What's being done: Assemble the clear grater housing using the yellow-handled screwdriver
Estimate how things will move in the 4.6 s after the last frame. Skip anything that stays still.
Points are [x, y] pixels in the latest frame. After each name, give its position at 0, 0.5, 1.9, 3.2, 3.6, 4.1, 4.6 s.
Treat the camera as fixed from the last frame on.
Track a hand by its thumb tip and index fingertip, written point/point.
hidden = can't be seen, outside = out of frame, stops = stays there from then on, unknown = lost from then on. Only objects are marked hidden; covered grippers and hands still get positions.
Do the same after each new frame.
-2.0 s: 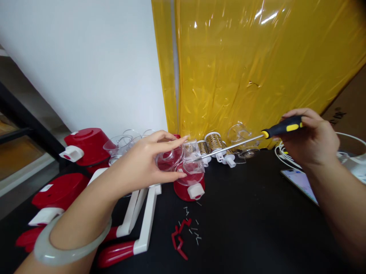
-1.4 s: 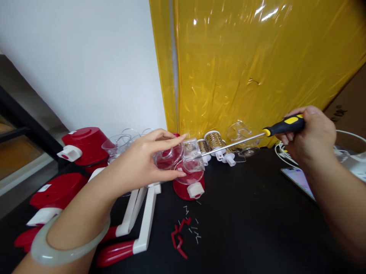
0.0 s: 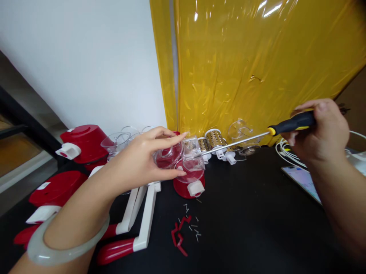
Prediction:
yellow and black screwdriver: [265, 134] [263, 135] [260, 134] [265, 130] [264, 127] [265, 127] [282, 120]
clear plastic grater housing: [180, 155] [180, 155] [180, 155] [178, 144] [176, 137] stops
left hand: [184, 171]/[192, 136] [184, 171]/[192, 136] [184, 171]/[190, 135] [173, 155]/[184, 113] [170, 150]/[180, 136] [172, 150]/[178, 134] [176, 152]/[175, 130]
right hand: [316, 106]/[301, 112] [317, 102]/[292, 117] [303, 107]/[287, 115] [316, 104]/[301, 106] [327, 103]/[303, 104] [327, 96]/[300, 110] [365, 84]/[324, 106]

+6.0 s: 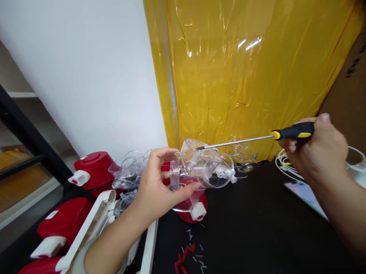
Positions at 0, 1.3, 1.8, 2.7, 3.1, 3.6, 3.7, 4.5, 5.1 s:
yellow and black screwdriver: [269, 137] hidden [254, 167] [274, 141] [275, 139] [276, 140] [276, 140] [267, 140] [263, 142]
clear plastic grater housing: [196, 167] [186, 166] [184, 166] [188, 171] [189, 172] [190, 173] [190, 173] [187, 171] [187, 172]
left hand: [196, 184]/[177, 153] [187, 177]/[180, 149] [186, 182]/[180, 149] [189, 186]/[184, 147] [191, 189]/[184, 150] [193, 190]/[188, 150] [193, 191]/[188, 149] [189, 188]/[181, 147] [186, 186]/[182, 148]

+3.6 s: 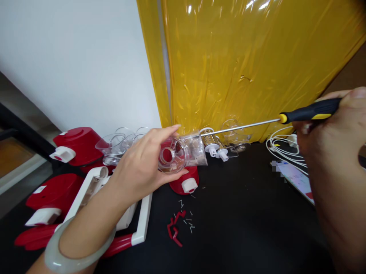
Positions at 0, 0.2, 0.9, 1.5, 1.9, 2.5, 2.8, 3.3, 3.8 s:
yellow and black screwdriver: [276, 120] [276, 120] [267, 119] [263, 121] [260, 122] [262, 124] [261, 123] [260, 126] [259, 127]
left hand: [185, 168]/[180, 127] [185, 169]/[181, 126] [181, 166]/[173, 123] [178, 165]/[174, 125] [177, 164]/[178, 128] [177, 164]/[178, 129] [177, 163]/[178, 129] [174, 161]/[175, 128] [174, 160]/[175, 128]
right hand: outside/[325, 107] outside/[324, 106] [339, 98]/[317, 99] [316, 104]/[309, 102] [307, 109]/[304, 103] [319, 107]/[305, 105] [312, 110]/[300, 105] [318, 104]/[294, 112] [315, 104]/[293, 115]

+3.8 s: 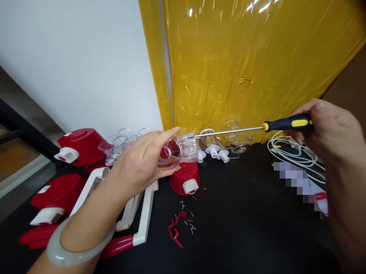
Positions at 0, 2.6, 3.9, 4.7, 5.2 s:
yellow and black screwdriver: [260, 128] [259, 130] hidden [255, 128] [281, 134]
clear plastic grater housing: [178, 150] [177, 148] [178, 148] [173, 144] [167, 143]
left hand: [175, 161]/[176, 129] [176, 159]/[180, 133] [175, 159]/[178, 131] [170, 154]/[175, 126] [167, 157]/[157, 114]
right hand: [315, 106]/[294, 116] [303, 124]/[294, 122] unknown

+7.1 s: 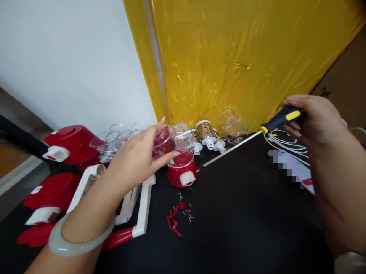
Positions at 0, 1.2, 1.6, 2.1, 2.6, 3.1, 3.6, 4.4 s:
yellow and black screwdriver: [259, 132] [260, 130] [258, 130] [325, 121] [310, 127] [295, 125] [291, 126] [299, 125]
clear plastic grater housing: [172, 142] [170, 141] [170, 141] [200, 152] [222, 180] [217, 186] stops
small metal screw: [198, 170] [197, 167] [196, 167] [240, 177] [235, 175] [229, 173] [225, 171] [223, 169]
left hand: [176, 153]/[166, 123] [174, 153]/[168, 124] [175, 153]/[169, 126] [204, 168]/[199, 128] [222, 194]/[216, 158] [225, 177]/[221, 164] [219, 173]/[220, 175] [215, 171]/[219, 171]
right hand: [282, 104]/[282, 114] [284, 100]/[286, 113] [284, 101]/[288, 114] outside/[359, 90] [353, 83]/[343, 101] [339, 86]/[332, 102] [330, 89]/[325, 102] [345, 87]/[348, 97]

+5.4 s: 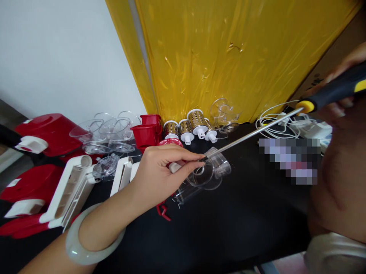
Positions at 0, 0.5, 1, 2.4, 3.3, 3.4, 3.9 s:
yellow and black screwdriver: hidden hidden [281, 113] [308, 108] [299, 111] [296, 112] [262, 141]
clear plastic grater housing: [203, 174] [203, 174] [203, 174] [204, 163] [205, 165] [205, 165] [173, 203]
small metal screw: [202, 160] [198, 159] [195, 156] [227, 155] hidden hidden hidden
left hand: [202, 163]/[206, 162] [196, 163]/[200, 162] [198, 161]/[198, 151] [202, 182]/[197, 134] [205, 185]/[199, 135] [205, 184]/[201, 135] [173, 214]/[175, 172]

